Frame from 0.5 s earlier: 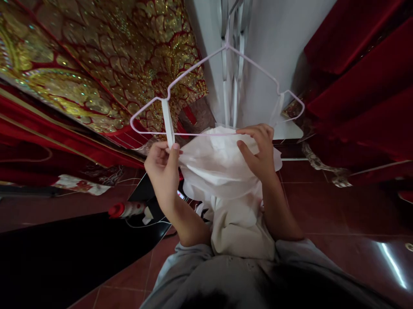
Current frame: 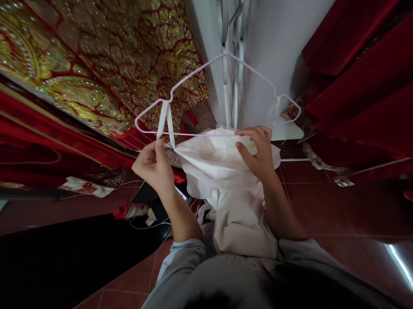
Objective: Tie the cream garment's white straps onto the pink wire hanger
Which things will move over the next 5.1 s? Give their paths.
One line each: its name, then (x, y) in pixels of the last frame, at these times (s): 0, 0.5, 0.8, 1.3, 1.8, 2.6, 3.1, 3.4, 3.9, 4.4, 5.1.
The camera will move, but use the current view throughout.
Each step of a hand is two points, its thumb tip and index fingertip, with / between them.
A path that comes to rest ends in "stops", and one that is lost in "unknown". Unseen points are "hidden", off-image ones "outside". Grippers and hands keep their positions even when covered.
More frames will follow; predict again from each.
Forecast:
pink wire hanger: (222, 101) (222, 102) (223, 100) (230, 97) (225, 98) (229, 98) (227, 97) (229, 97) (230, 98) (234, 97) (228, 97)
cream garment with white straps: (232, 187) (234, 184) (234, 187) (238, 187) (239, 189) (242, 187) (233, 187) (233, 186) (237, 187) (243, 186) (241, 187)
left hand: (162, 137)/(166, 139) (105, 135)/(125, 110) (143, 148)/(153, 138) (198, 130)/(199, 136) (196, 130)/(193, 133) (200, 131)/(195, 135) (149, 147)/(141, 141) (169, 115)/(157, 108) (170, 124)/(154, 123) (177, 126)/(188, 130) (190, 130)/(187, 129)
right hand: (238, 143)/(235, 137) (241, 143)/(237, 137) (241, 144)/(236, 136) (278, 132)/(285, 124) (277, 130)/(276, 135) (303, 130)/(308, 114) (247, 138)/(247, 130) (250, 138)/(250, 134) (247, 145)/(248, 132) (321, 102)/(318, 95) (237, 147)/(234, 134)

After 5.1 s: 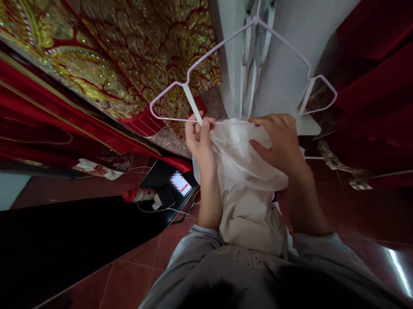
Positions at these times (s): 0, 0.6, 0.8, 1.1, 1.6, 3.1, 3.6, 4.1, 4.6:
left hand: (202, 117)/(199, 115) (209, 129)/(209, 130) (172, 115)/(176, 115) (157, 121)/(154, 106) (147, 120)/(137, 106) (183, 108)/(195, 123) (184, 112)/(195, 116) (176, 110)/(154, 95) (188, 100)/(178, 95)

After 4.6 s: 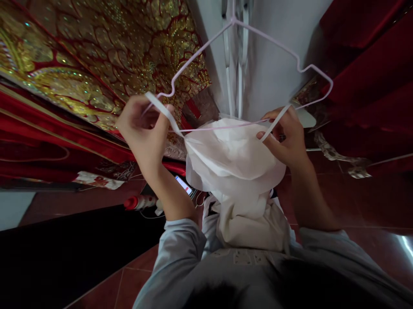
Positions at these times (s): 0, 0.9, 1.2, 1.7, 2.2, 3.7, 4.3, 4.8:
pink wire hanger: (235, 82) (233, 84) (228, 83) (234, 81) (229, 82) (222, 80) (230, 82) (229, 80)
left hand: (171, 108)/(161, 104) (158, 118)/(172, 129) (157, 114)/(169, 126) (168, 119)/(175, 125) (203, 146)/(208, 147) (131, 126)/(129, 106) (171, 120)/(171, 112) (179, 114)/(182, 122)
right hand: (254, 136)/(257, 122) (303, 111)/(312, 91) (302, 86)/(305, 76) (251, 134)/(248, 126) (239, 133)/(233, 126) (234, 136)/(229, 129) (240, 135)/(235, 126) (271, 137)/(281, 129)

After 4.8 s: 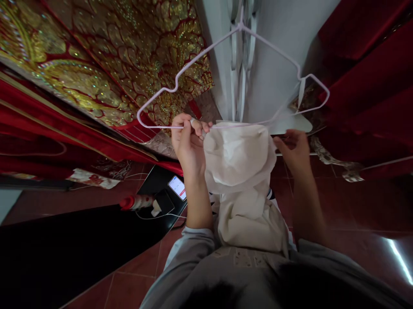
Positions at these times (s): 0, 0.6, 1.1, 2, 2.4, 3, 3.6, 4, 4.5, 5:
pink wire hanger: (237, 83) (243, 85) (242, 85) (239, 83) (239, 84) (237, 86) (237, 87) (240, 85) (248, 83) (246, 84)
left hand: (187, 113)/(188, 121) (201, 126)/(197, 126) (199, 124)/(196, 126) (192, 119)/(191, 124) (194, 120)/(191, 124) (194, 121)/(191, 124) (192, 121)/(190, 124) (199, 124)/(196, 124) (149, 133)/(135, 126) (195, 96)/(180, 73)
right hand: (271, 139)/(281, 132) (256, 140)/(255, 138) (274, 152)/(278, 146) (269, 144)/(269, 149) (270, 147)/(269, 137) (269, 134)/(269, 131) (320, 100)/(367, 61) (262, 137)/(271, 109) (251, 140)/(248, 128) (252, 143)/(250, 144)

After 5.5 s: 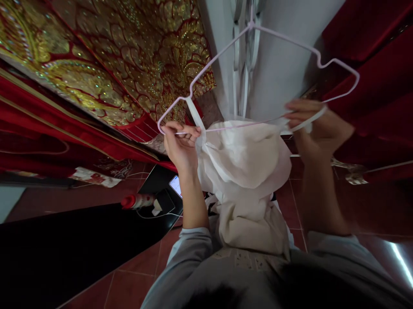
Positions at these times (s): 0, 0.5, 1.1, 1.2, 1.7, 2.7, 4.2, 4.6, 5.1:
pink wire hanger: (256, 82) (242, 85) (253, 84) (253, 83) (248, 85) (254, 82) (246, 83) (243, 82) (246, 83)
cream garment with white straps: (247, 185) (249, 184) (248, 184) (249, 184) (248, 184) (247, 186) (251, 176) (257, 179) (244, 185)
left hand: (157, 120)/(180, 130) (151, 109)/(170, 122) (178, 118)/(189, 125) (193, 122)/(198, 125) (175, 137)/(166, 122) (193, 124)/(192, 128) (187, 121)/(185, 128) (181, 115)/(180, 126) (155, 138)/(139, 134)
right hand: (291, 121)/(286, 118) (293, 91)/(302, 90) (252, 134)/(246, 127) (252, 131)/(246, 125) (257, 131)/(250, 130) (286, 116)/(283, 120) (352, 72)/(381, 37) (401, 113)/(376, 83) unknown

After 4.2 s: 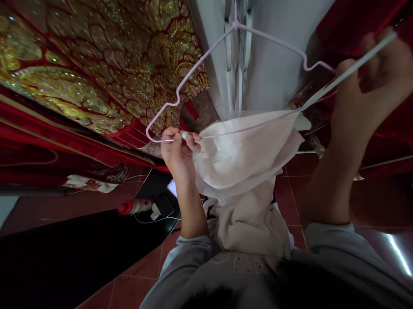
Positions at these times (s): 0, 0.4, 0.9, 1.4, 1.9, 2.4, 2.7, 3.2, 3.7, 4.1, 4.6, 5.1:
cream garment with white straps: (248, 182) (254, 186) (241, 189) (246, 190) (246, 190) (249, 192) (249, 191) (249, 190) (250, 190) (249, 191) (245, 188) (241, 187)
left hand: (178, 127)/(177, 134) (173, 121)/(173, 131) (147, 145)/(129, 143) (182, 117)/(160, 100) (172, 123)/(179, 126) (171, 121)/(174, 129) (166, 121)/(170, 131) (168, 123)/(172, 131) (176, 123)/(176, 133) (186, 132)/(181, 130) (190, 139)/(193, 137) (108, 95)/(127, 98)
right hand: (349, 71)/(379, 34) (402, 117)/(375, 84) unknown

